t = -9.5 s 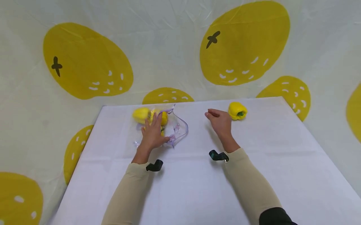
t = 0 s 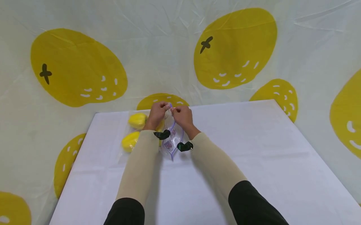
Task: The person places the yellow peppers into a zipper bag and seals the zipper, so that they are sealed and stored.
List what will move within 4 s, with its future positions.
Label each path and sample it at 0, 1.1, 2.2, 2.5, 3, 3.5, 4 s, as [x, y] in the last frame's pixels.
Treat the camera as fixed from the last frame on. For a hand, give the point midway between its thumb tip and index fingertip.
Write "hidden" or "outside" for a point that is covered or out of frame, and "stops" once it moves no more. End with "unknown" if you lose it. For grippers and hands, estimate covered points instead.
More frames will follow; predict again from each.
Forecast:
right hand: [175, 112] [177, 111] [178, 114] [179, 115] [179, 116] [181, 117] [182, 118]

